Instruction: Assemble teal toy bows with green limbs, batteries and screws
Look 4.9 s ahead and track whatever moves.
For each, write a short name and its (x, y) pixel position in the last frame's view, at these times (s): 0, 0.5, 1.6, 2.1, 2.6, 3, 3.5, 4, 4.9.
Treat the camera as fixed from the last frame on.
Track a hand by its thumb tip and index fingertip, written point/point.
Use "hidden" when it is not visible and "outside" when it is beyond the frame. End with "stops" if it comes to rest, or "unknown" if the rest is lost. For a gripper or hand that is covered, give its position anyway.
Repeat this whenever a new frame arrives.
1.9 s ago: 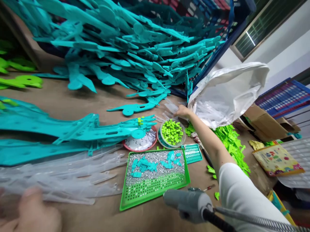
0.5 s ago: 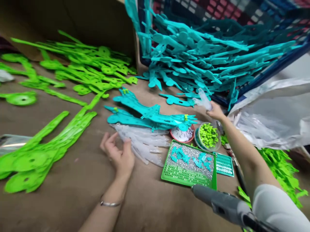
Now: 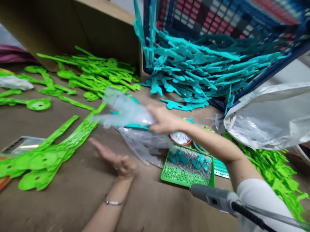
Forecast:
bunch of translucent plastic strips: (125, 111) (133, 145) stops
teal toy bow body: hidden hidden hidden hidden (191, 96) (166, 123) (96, 208) (66, 201) outside
right hand: (152, 125)/(145, 115) (172, 117)/(170, 112) (224, 137)/(222, 134) (222, 135)/(221, 132) (211, 145)/(208, 142) (201, 135)/(200, 133) (226, 150)/(227, 148) (239, 218)/(242, 205) outside/(192, 231)

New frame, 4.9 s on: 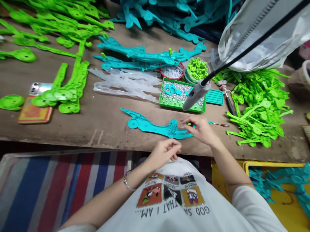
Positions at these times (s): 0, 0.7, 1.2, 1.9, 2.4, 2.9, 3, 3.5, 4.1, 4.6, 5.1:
teal toy bow body: (170, 130) (164, 127) (170, 127) stops
left hand: (180, 144)/(180, 145) (148, 134)/(149, 131) (158, 137)/(163, 134) (157, 137)/(163, 134) (153, 136)/(159, 133) (155, 135)/(160, 128) (156, 134)/(160, 128) (158, 138)/(161, 126) (175, 137)/(180, 127) (174, 137)/(179, 127) (172, 136)/(178, 127)
right hand: (183, 126)/(181, 124) (139, 118)/(138, 119) (136, 118)/(135, 119) (137, 119)/(136, 121) (149, 129)/(139, 127) (209, 80)/(203, 78) (204, 76)/(198, 73) (201, 71)/(196, 69) (206, 127)/(205, 125) (204, 126)/(202, 126) (204, 125)/(202, 121)

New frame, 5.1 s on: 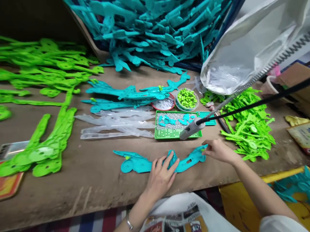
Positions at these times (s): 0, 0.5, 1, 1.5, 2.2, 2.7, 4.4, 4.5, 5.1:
teal toy bow body: (170, 162) (106, 122) (122, 95) stops
teal toy bow body: (173, 85) (173, 85) (170, 85) (163, 74) (143, 120) (118, 175) hidden (103, 184) (169, 176)
small green peg: (203, 151) (167, 119) (157, 87) stops
small green peg: hidden hidden hidden hidden hidden hidden (207, 158) (201, 158) (201, 149)
left hand: (173, 171)/(179, 160) (107, 128)/(121, 115) (119, 100)/(126, 88) (130, 110)/(121, 84) unknown
right hand: (204, 150)/(201, 146) (185, 81)/(184, 79) (176, 89)/(170, 79) (173, 77)/(173, 74) (187, 85)/(182, 83) (191, 96)/(188, 96) (209, 161)/(208, 161) (204, 162)/(203, 162) (202, 151)/(199, 150)

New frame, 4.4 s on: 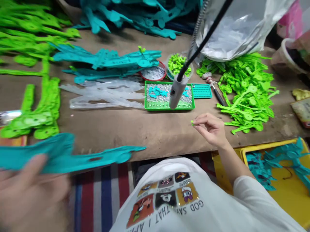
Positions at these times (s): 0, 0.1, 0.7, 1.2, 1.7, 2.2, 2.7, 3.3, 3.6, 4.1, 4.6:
teal toy bow body: hidden (95, 145) (160, 143) (161, 141) (160, 141) (167, 133) (167, 133) (170, 129) stops
small green peg: (192, 122) (186, 122) (192, 120) (193, 122) (196, 122) (199, 121) stops
right hand: (195, 126)/(193, 125) (189, 126)/(187, 126) (193, 121)/(190, 121) (193, 123)/(191, 124) (191, 123)/(190, 124) (189, 73)/(185, 75) (187, 67)/(185, 67) (133, 128)/(131, 128) (132, 128)/(131, 128) (130, 129)/(131, 130) (136, 128)/(130, 126)

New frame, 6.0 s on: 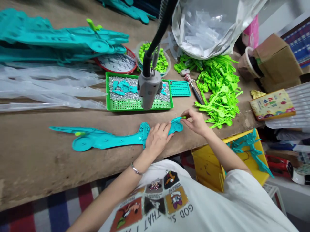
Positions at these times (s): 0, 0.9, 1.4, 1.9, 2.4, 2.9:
teal toy bow body: (143, 135) (143, 134) (143, 134) (139, 140) outside (4, 26)
small green peg: (183, 117) hidden hidden (175, 126) (72, 124) (107, 24)
left hand: (172, 134)/(171, 122) (172, 133)/(172, 122) (173, 134)/(172, 122) (144, 147)/(141, 130) outside (32, 46)/(33, 22)
right hand: (183, 118)/(183, 116) (178, 123)/(179, 122) (180, 123)/(179, 123) (185, 115)/(184, 107) (190, 95)/(190, 93) (177, 69)/(175, 67)

